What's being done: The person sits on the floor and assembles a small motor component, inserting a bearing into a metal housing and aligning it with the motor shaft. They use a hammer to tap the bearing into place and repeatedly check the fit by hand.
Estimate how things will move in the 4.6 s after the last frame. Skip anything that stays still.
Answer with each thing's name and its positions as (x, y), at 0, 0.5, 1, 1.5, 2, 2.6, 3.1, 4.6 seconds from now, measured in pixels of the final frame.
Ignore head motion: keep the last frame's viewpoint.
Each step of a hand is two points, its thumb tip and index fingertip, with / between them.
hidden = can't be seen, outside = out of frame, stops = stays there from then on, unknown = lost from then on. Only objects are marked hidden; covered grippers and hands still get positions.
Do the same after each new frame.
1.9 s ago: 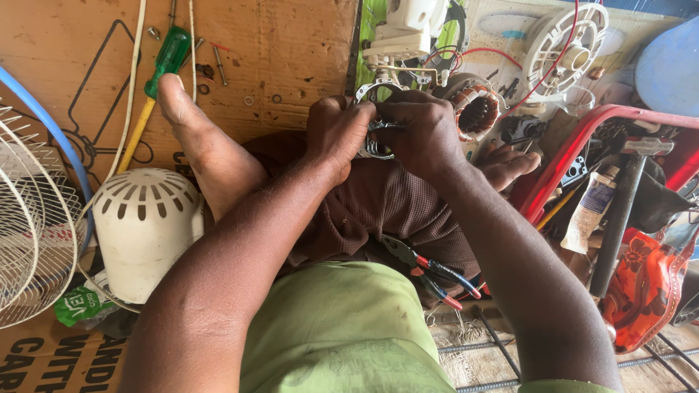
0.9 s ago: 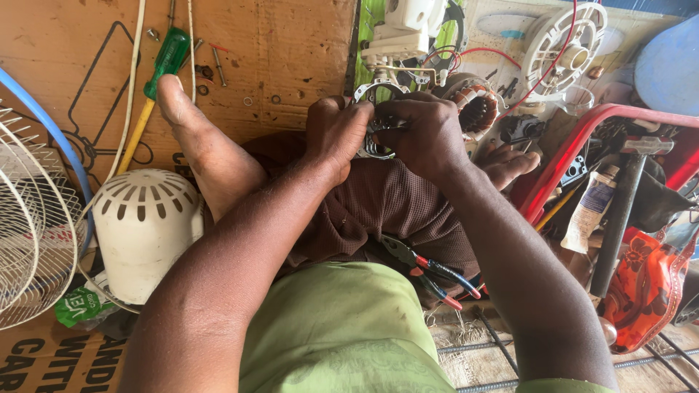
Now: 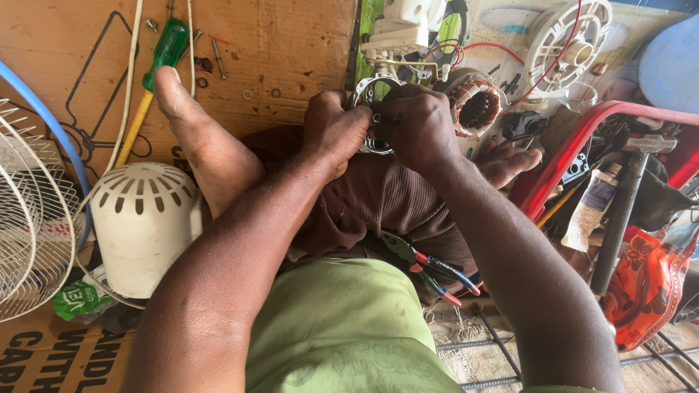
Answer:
left hand: (366, 110)/(373, 110) (371, 108)/(365, 110) (370, 108)/(357, 115) (381, 105)/(371, 105) (387, 102)/(373, 95) (388, 104)/(380, 95) (381, 100)/(380, 94) (379, 103)/(377, 95)
right hand: (366, 125)/(362, 97) (359, 119)/(358, 91) (356, 113)/(355, 88) (386, 121)/(395, 109) (381, 114)/(394, 102) (379, 99)/(386, 93) (393, 96)/(391, 90) (378, 100)/(380, 89)

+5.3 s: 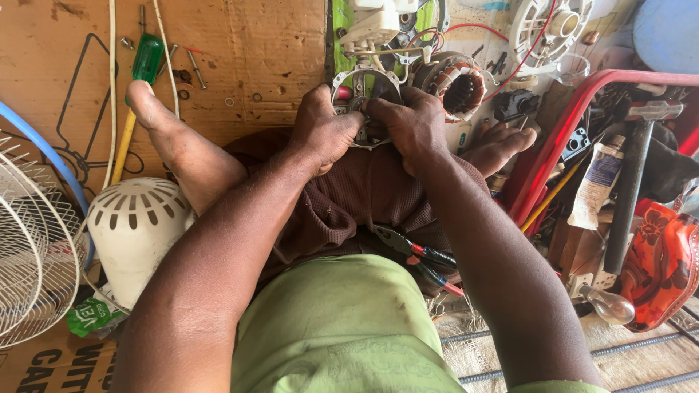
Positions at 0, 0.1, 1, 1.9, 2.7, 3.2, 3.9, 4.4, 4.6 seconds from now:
round metal motor housing: (365, 106) (365, 106) (365, 105) (367, 105) (360, 101) (352, 100) (354, 100) (347, 99) (345, 97)
left hand: (370, 109)/(360, 87) (368, 111)/(359, 88) (371, 106)/(363, 88) (369, 93)/(371, 84) (352, 63)/(355, 74) (345, 60)/(343, 70) (342, 60)/(343, 73) (333, 75)/(310, 73) (328, 73)/(290, 65)
right hand: (359, 89)/(365, 89) (357, 89)/(364, 89) (358, 87)/(355, 81) (353, 88)/(357, 78) (340, 110)/(347, 53) (338, 99)/(337, 73) (346, 87)/(335, 62) (381, 17)/outside outside

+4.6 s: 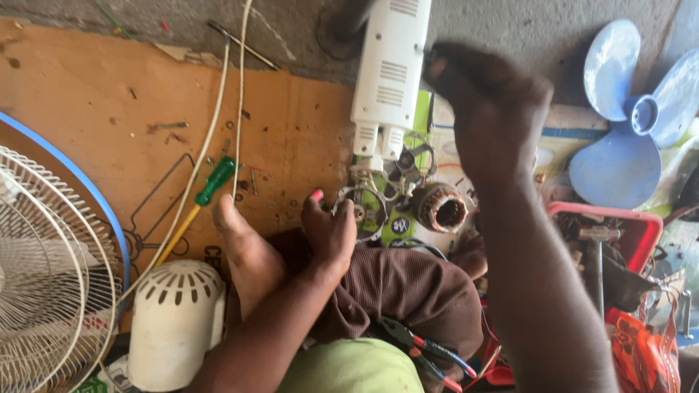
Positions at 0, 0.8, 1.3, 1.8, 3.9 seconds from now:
black cloth: (620, 284) (620, 284) (620, 284) (620, 284) (690, 339)
left hand: (346, 192)/(316, 183) (351, 207)/(331, 195) (295, 198)/(281, 183) (254, 178)/(246, 163) (224, 161)/(213, 141)
right hand: (434, 73)/(439, 60) (463, 11)/outside (588, 313)/(589, 295) (536, 300)/(537, 286) (682, 354)/(682, 344)

